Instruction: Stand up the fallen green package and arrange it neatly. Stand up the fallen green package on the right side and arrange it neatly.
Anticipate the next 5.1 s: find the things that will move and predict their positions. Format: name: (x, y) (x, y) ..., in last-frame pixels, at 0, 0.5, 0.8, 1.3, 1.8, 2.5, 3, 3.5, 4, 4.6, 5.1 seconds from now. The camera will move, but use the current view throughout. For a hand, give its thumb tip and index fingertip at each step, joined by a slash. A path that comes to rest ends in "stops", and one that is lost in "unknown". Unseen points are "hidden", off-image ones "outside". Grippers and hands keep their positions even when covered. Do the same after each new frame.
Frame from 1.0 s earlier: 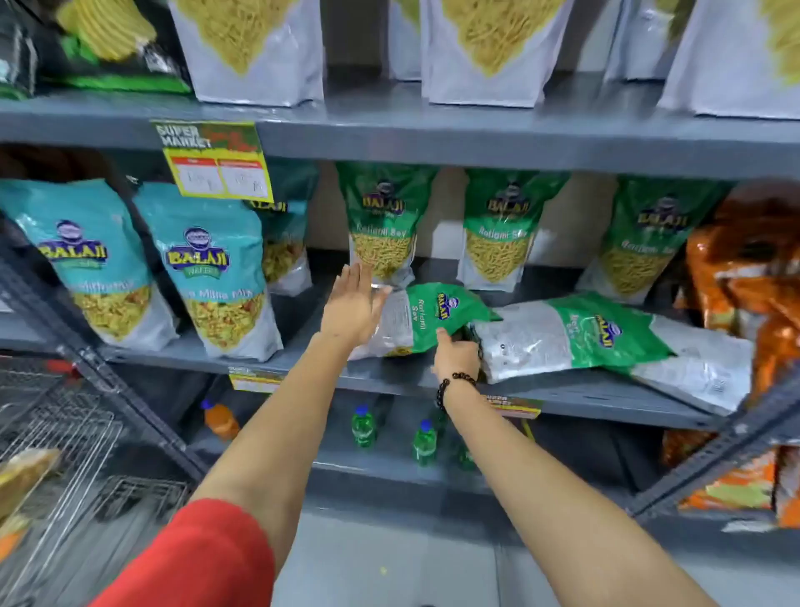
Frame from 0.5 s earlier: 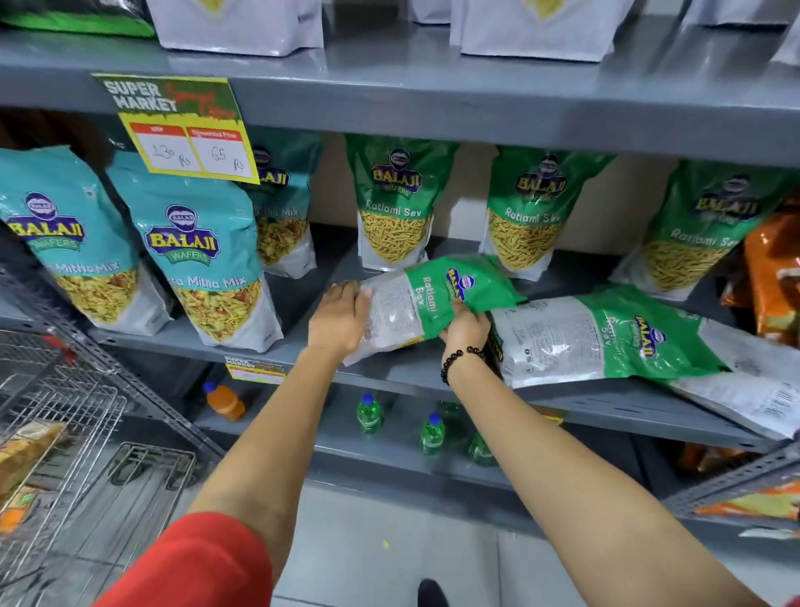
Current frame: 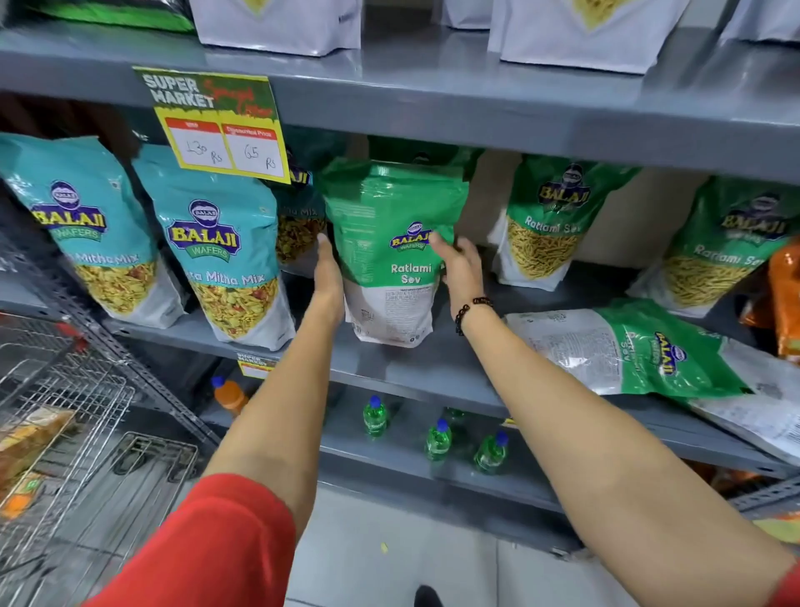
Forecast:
green Balaji Ratlami Sev package: (391, 250) (380, 269) (379, 264) (375, 270) (363, 278) (350, 291) stops
green Balaji Ratlami Sev package: (619, 352) (619, 352) (619, 352) (619, 352) (619, 352) (614, 359) (607, 322) (553, 276) (567, 277) (571, 275) (572, 302)
left hand: (326, 237)/(351, 243) (305, 265)/(338, 276) (316, 271)/(338, 292) (361, 306)/(346, 292) (346, 309)/(315, 295) (558, 330)/(535, 304) (531, 300)/(512, 309) (488, 265)/(498, 285) (495, 279)/(513, 305) (549, 320)/(526, 289) (547, 348)/(516, 316)
right hand: (429, 237)/(438, 241) (414, 325)/(429, 307) (373, 332)/(411, 316) (390, 327)/(410, 314) (388, 338)/(419, 314) (624, 373)/(631, 402) (624, 329)/(639, 329) (573, 322)/(575, 340) (533, 328)/(586, 320) (593, 324)/(599, 310) (592, 351)/(597, 339)

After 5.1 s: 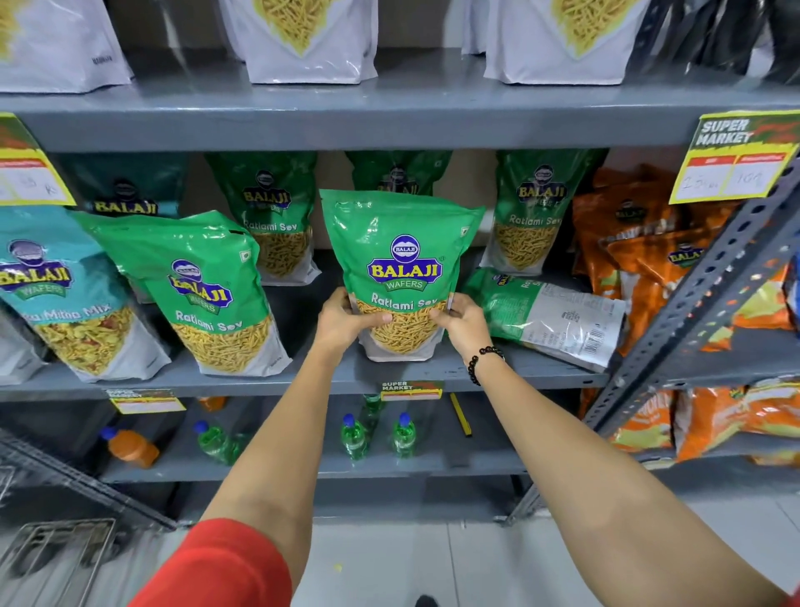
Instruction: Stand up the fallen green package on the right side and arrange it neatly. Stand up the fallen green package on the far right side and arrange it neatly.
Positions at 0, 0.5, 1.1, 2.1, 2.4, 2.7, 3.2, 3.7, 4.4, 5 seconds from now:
green Balaji Ratlami Sev package: (545, 317) (545, 317) (545, 317) (534, 311) (549, 264) (551, 258) (555, 260) (566, 251) (581, 276) (589, 284)
left hand: (390, 319)/(365, 297) (389, 328)/(365, 307) (434, 326)/(405, 323) (478, 304)/(474, 310) (499, 231)/(495, 247) (502, 234)/(496, 244) (492, 263)/(510, 280) (554, 288)/(526, 258) (570, 306)/(533, 289) (578, 317)/(536, 298)
right hand: (430, 314)/(436, 304) (431, 323)/(439, 311) (489, 337)/(499, 317) (553, 280)/(549, 285) (593, 269)/(578, 255) (590, 293)/(593, 291) (553, 300)/(582, 280) (577, 279)/(582, 268) (590, 298)/(591, 297) (597, 309)/(597, 307)

